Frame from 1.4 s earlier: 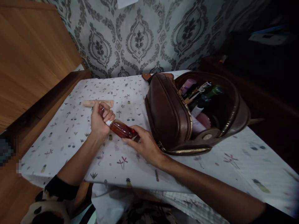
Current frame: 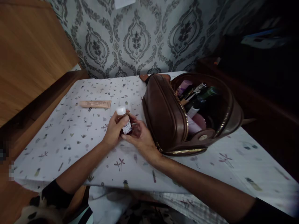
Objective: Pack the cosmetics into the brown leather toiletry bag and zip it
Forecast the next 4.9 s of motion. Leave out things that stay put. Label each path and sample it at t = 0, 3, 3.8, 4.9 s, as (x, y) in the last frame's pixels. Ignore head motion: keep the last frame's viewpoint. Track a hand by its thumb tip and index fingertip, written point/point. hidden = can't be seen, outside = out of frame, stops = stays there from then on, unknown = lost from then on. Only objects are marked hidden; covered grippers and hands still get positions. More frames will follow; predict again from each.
small amber bottle with white cap: (125, 122) (126, 127) (156, 104) (250, 116)
left hand: (129, 116)/(129, 113) (118, 107)/(132, 121) (156, 110)/(151, 98) (184, 133)/(205, 116)
right hand: (122, 135)/(130, 122) (121, 131)/(129, 123) (179, 83)/(168, 93) (277, 101)/(242, 104)

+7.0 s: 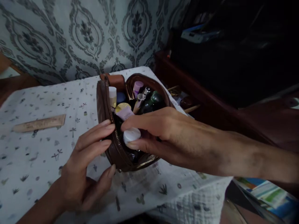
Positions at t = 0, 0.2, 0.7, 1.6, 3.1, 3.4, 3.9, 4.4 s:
small amber bottle with white cap: (132, 141) (130, 140) (126, 135) (123, 134) (123, 137) (123, 137) (123, 137) hidden
beige cosmetic tube: (41, 124) (41, 124) (41, 124) (41, 124) (41, 124) (46, 123) (45, 132) (43, 134)
left hand: (108, 161)/(111, 140) (108, 160)/(109, 140) (108, 159)/(107, 139) (109, 160)/(107, 140) (63, 129)/(62, 114) (34, 112)/(31, 106) (39, 141)/(41, 127) (33, 145)/(31, 133)
right hand: (126, 144)/(132, 147) (122, 145)/(124, 144) (122, 134)/(120, 130) (127, 141)/(124, 137) outside (63, 199)/(65, 189) (57, 157)/(55, 153) (62, 157)/(59, 154)

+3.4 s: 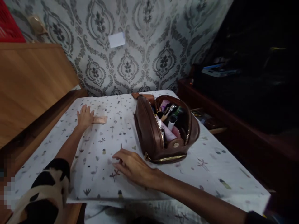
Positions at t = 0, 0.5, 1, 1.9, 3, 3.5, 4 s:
beige cosmetic tube: (95, 119) (94, 125) (92, 126) (93, 127) (107, 137) (117, 132) (113, 133)
left hand: (93, 111)/(90, 107) (92, 129)/(93, 121) (88, 131)/(87, 124) (85, 131)/(85, 127) (103, 146)/(109, 139) (117, 136)/(120, 132) (114, 124)/(112, 130)
right hand: (113, 165)/(112, 161) (104, 141)/(103, 139) (107, 142)/(105, 140) (107, 143)/(104, 140) (109, 140)/(106, 137) (116, 132)/(116, 129) (117, 132)/(117, 129)

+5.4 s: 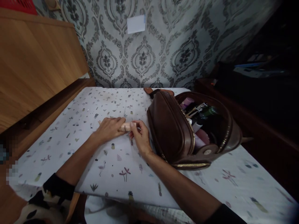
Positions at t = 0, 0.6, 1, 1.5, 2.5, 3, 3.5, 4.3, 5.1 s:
left hand: (126, 130)/(122, 125) (113, 121)/(115, 120) (122, 125)/(123, 124) (122, 129)/(120, 126) (119, 124)/(121, 122) (122, 126)/(123, 125) (117, 124)/(118, 123) (115, 126)/(116, 126) (119, 124)/(119, 123)

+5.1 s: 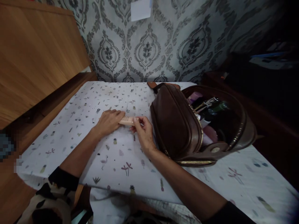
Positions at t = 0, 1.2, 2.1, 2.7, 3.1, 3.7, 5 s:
beige cosmetic tube: (122, 120) (120, 117) (130, 114) (223, 96) (281, 105) (260, 95) (215, 105)
left hand: (121, 120)/(121, 118) (113, 111)/(115, 111) (123, 98)/(118, 88) (171, 115)/(171, 85) (229, 135)/(266, 110) (217, 133)/(236, 119) (205, 136)/(224, 136)
right hand: (133, 118)/(134, 120) (133, 116)/(134, 121) (145, 136)/(148, 128) unknown

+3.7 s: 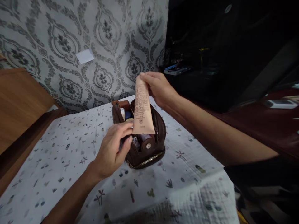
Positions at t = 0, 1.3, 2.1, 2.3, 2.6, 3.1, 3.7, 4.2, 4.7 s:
beige cosmetic tube: (143, 107) (136, 115) (137, 123) (137, 125) (137, 123) (138, 123) (137, 122) (138, 125) (136, 123)
left hand: (130, 137)/(134, 125) (135, 140)/(146, 134) (133, 93)/(129, 101) (134, 96)/(129, 102) (133, 95)/(127, 101) (133, 95)/(130, 102) (134, 97)/(131, 105) (132, 106)/(134, 108) (127, 108)/(132, 111)
right hand: (138, 74)/(141, 83) (123, 96)/(130, 101) (121, 103)/(125, 96) (124, 109)/(126, 94) (131, 121)/(133, 100) (130, 120)/(134, 106) (136, 131)/(134, 112) (147, 138)/(138, 123) (144, 134)/(140, 131)

